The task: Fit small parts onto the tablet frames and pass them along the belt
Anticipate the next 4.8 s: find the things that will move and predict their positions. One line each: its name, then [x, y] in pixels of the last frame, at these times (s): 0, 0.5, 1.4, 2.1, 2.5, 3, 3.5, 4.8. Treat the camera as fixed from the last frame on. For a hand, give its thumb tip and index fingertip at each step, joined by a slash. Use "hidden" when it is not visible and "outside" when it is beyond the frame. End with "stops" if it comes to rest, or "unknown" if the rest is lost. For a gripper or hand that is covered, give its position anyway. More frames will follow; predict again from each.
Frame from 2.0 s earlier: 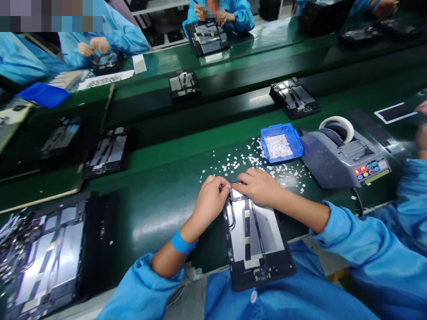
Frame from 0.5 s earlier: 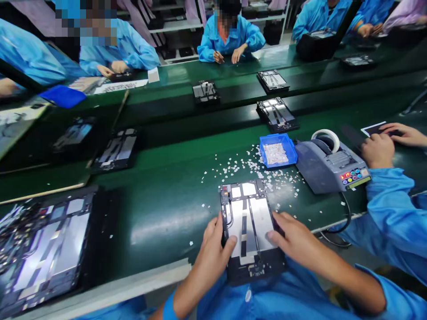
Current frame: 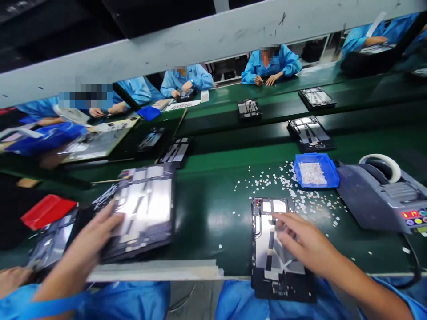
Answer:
black tablet frame with silver panel: [206, 228] [134, 211] stops
right hand: [280, 231]/[271, 214] [297, 207]/[292, 199] [261, 203]/[257, 203] [262, 207]/[261, 208] [261, 209]/[259, 206] [264, 209]/[260, 210] [313, 171]/[311, 173] [268, 198]/[268, 205]

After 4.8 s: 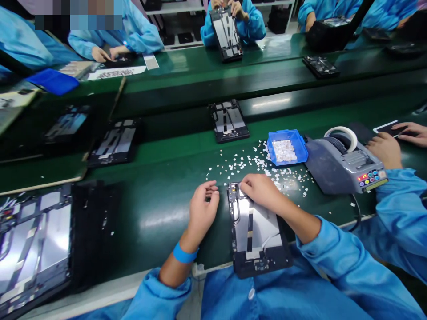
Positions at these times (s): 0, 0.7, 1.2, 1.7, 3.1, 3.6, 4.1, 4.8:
short strip of tape: hidden hidden hidden hidden [345, 199] [240, 201] [231, 186] [236, 186]
left hand: [216, 192]/[216, 184] [224, 196]/[233, 188] [225, 196]/[234, 189] [220, 195]/[233, 186] [242, 186]/[236, 182] [232, 201]/[230, 203] [226, 192]/[225, 189] [234, 187]/[233, 193]
right hand: [243, 184]/[244, 190] [238, 185]/[241, 192] [240, 186]/[239, 187] [245, 197]/[235, 194] [347, 201]/[340, 206] [252, 203]/[245, 202] [245, 190]/[237, 187] [245, 188]/[238, 187]

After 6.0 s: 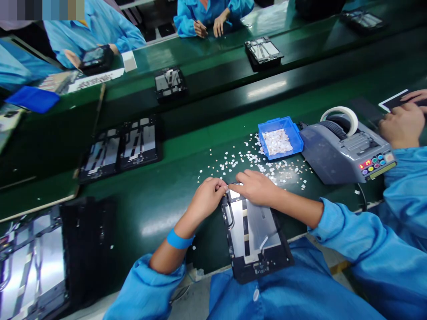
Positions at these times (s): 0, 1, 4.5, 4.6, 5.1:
black tablet frame with silver panel: [140, 142] [140, 142] [234, 233] [244, 234] [245, 229]
left hand: [223, 187]/[226, 191] [225, 187]/[221, 184] [200, 236]/[199, 211] [222, 237]/[212, 213] [223, 237]/[213, 212]
right hand: [238, 189]/[231, 187] [239, 189]/[233, 187] [260, 240]/[248, 216] [271, 243]/[261, 219] [269, 240]/[263, 214]

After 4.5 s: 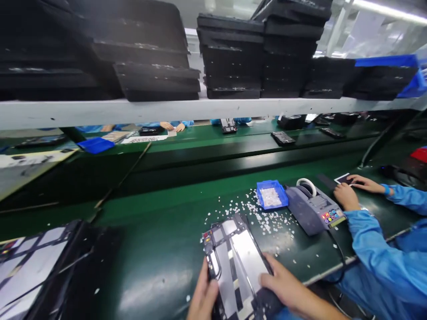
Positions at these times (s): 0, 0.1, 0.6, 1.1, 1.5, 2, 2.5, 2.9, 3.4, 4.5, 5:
black tablet frame with silver panel: [238, 268] [245, 273] [246, 272] [253, 271] [254, 267] stops
left hand: [206, 273]/[203, 254] [225, 278]/[214, 258] [227, 273]/[216, 255] [218, 245]/[223, 234] [224, 233]/[228, 235] [223, 231]/[231, 226] [225, 234]/[227, 230] [226, 232]/[227, 234] [225, 236]/[227, 238] [226, 237]/[225, 239] [226, 236]/[223, 238]
right hand: [260, 277]/[250, 256] [269, 286]/[260, 262] [268, 289]/[261, 260] [274, 273]/[269, 247] [261, 249]/[253, 239] [238, 221]/[229, 217] [231, 229]/[227, 232] [230, 230]/[228, 232] [232, 230]/[231, 235] [232, 235]/[231, 238] [255, 215]/[253, 218]

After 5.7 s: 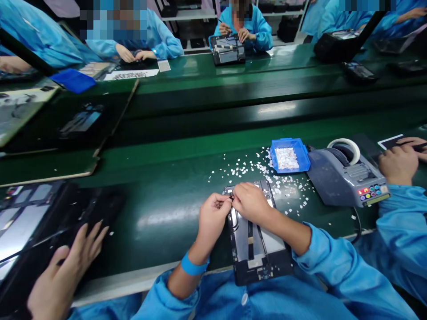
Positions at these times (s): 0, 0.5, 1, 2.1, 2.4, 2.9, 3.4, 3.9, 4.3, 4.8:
short strip of tape: hidden hidden hidden hidden hidden [363, 207] [359, 210] [249, 199] [238, 187] [232, 188]
left hand: [230, 200]/[228, 201] [220, 198]/[223, 194] [221, 200]/[228, 193] [221, 195]/[230, 191] [229, 190]/[229, 190] [237, 188]/[228, 188] [230, 189]/[226, 187] [241, 198]/[239, 202] [230, 195]/[231, 198] [226, 199]/[227, 204]
right hand: [239, 196]/[236, 199] [256, 180]/[254, 184] [236, 188]/[240, 196] [241, 200]/[233, 198] [239, 200]/[231, 198] [373, 209]/[369, 212] [358, 211]/[354, 216] [262, 204]/[255, 202] [250, 187]/[242, 186] [247, 191]/[236, 189]

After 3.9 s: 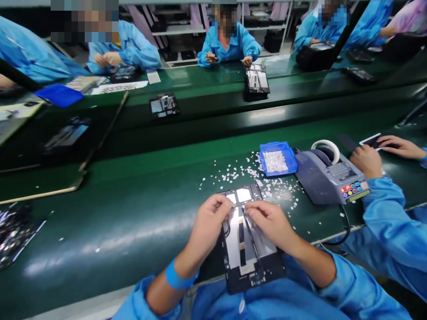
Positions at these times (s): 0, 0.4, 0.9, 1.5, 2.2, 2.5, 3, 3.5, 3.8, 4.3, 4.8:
black tablet frame with silver panel: [250, 238] [250, 238] [250, 238] [250, 238] [250, 238] [250, 238] [250, 238] [250, 238] [248, 238] [110, 244] [89, 251]
short strip of tape: [238, 204] [228, 193] [222, 195] [225, 194] [225, 194] [225, 194] [224, 194] [222, 193] hidden hidden hidden
left hand: [230, 204]/[228, 208] [220, 201]/[222, 205] [216, 206]/[217, 211] [223, 196]/[223, 201] [221, 194]/[223, 198] [222, 194]/[221, 195] [222, 194]/[220, 192] [224, 197]/[222, 189] [221, 229]/[220, 211] [98, 236]/[87, 223] [210, 211]/[212, 198]
right hand: [251, 208]/[245, 207] [240, 193]/[233, 192] [237, 197]/[227, 195] [238, 195]/[228, 194] [238, 194]/[228, 195] [238, 195]/[228, 195] [238, 195]/[231, 195] [238, 194]/[230, 193] [268, 215]/[262, 207] [242, 227]/[233, 218] [244, 205]/[238, 200]

